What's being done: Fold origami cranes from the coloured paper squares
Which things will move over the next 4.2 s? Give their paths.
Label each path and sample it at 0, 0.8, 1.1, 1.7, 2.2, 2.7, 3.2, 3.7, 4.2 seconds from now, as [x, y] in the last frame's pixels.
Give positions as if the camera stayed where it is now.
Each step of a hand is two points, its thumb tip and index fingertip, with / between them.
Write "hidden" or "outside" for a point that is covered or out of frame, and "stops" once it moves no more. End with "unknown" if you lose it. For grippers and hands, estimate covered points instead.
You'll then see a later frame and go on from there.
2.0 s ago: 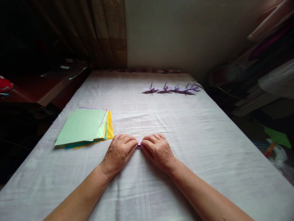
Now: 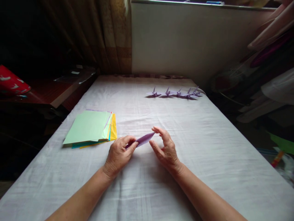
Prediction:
partly folded purple paper: [140, 141] [143, 145] [141, 143] [142, 143] [147, 139] [145, 139] [149, 139] stops
left hand: [137, 142]/[136, 143] [145, 149]/[140, 147] [144, 148]/[139, 148] [135, 145]/[138, 137] [151, 160]/[150, 144] [152, 161]/[149, 141] [147, 164]/[144, 144] [146, 155]/[142, 138] [148, 155]/[146, 139]
right hand: [151, 139]/[152, 129] [144, 146]/[143, 147] [144, 145]/[141, 145] [150, 140]/[151, 141] [155, 136]/[156, 138] [150, 144]/[146, 137] [154, 150]/[155, 136] stops

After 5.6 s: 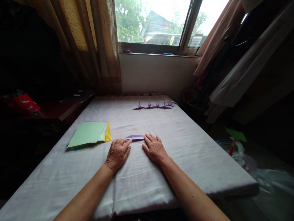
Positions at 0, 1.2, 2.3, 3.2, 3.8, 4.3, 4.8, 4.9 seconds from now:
partly folded purple paper: [136, 138] [135, 142] [134, 141] [134, 143] stops
left hand: [129, 146]/[131, 140] [132, 145]/[135, 140] [132, 140]/[131, 142] stops
right hand: [143, 144]/[143, 137] [141, 144]/[135, 144] [134, 137]/[135, 139] [136, 139]/[136, 142] [137, 140]/[138, 142] [138, 143]/[135, 138] [136, 145]/[134, 141] [136, 145]/[134, 141]

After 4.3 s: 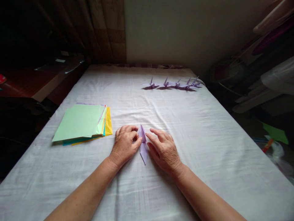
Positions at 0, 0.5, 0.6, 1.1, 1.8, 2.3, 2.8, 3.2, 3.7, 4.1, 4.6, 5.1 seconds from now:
left hand: [140, 138]/[138, 143] [141, 138]/[138, 142] [141, 138]/[138, 142] [139, 138]/[139, 135] [140, 140]/[142, 131] [139, 140]/[142, 130] [137, 137]/[142, 131] [138, 137]/[140, 134] [142, 140]/[143, 139] [141, 139]/[141, 139] [136, 140]/[140, 134] [137, 143]/[143, 138]
right hand: [149, 143]/[144, 135] [146, 145]/[143, 137] [146, 146]/[142, 137] [146, 146]/[142, 137] [148, 150]/[143, 141] [147, 151]/[141, 142] [149, 150]/[144, 139] [149, 148]/[147, 137] [146, 150]/[142, 138] [151, 144]/[143, 134] [146, 133]/[146, 121] [152, 141]/[143, 134]

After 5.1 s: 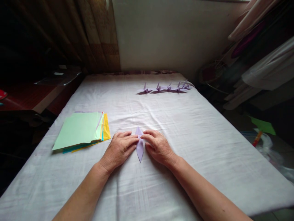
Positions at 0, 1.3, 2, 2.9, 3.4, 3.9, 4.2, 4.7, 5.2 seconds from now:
partly folded purple paper: [140, 144] [139, 135] [139, 135] [139, 132] [139, 134] stops
left hand: [135, 145]/[140, 140] [137, 137]/[137, 138] [137, 138]/[139, 133] [137, 138]/[139, 134] [136, 138]/[138, 135] [136, 138]/[138, 135] [135, 136]/[137, 134] [136, 132]/[136, 131] [138, 128]/[135, 124]

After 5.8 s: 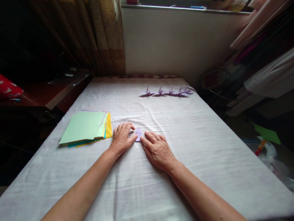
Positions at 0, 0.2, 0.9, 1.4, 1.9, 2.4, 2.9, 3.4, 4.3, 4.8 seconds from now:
left hand: [135, 135]/[134, 130] [135, 135]/[134, 131] [135, 138]/[134, 133] [137, 138]/[134, 133] [136, 141]/[136, 137] [133, 141]/[137, 135] [135, 140]/[139, 133] [138, 142]/[139, 141] [136, 138]/[136, 138] [137, 140]/[136, 139]
right hand: [145, 146]/[140, 138] [143, 147]/[138, 141] [144, 147]/[139, 141] [143, 145]/[139, 140] [141, 143]/[139, 137] [139, 143]/[140, 138] [139, 143]/[138, 139] [140, 143]/[142, 139] [141, 141]/[143, 132] [141, 140]/[139, 139]

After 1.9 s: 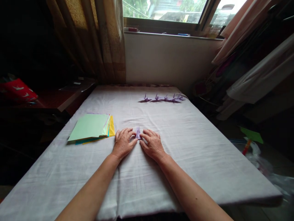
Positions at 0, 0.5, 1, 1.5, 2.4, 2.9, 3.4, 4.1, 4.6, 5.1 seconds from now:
left hand: [136, 139]/[136, 135] [134, 139]/[137, 134] [135, 138]/[138, 132] [138, 140]/[139, 139] [136, 135]/[136, 136] [137, 136]/[136, 136] [139, 139]/[137, 140] [135, 132]/[131, 129] [140, 134]/[140, 128] [139, 133]/[144, 125]
right hand: [141, 141]/[139, 136] [139, 141]/[139, 137] [139, 141]/[138, 137] [139, 140]/[141, 138] [141, 138]/[142, 130] [140, 136]/[139, 136] [141, 136]/[140, 137] [140, 137]/[139, 135] [141, 138]/[141, 132] [149, 130]/[146, 127]

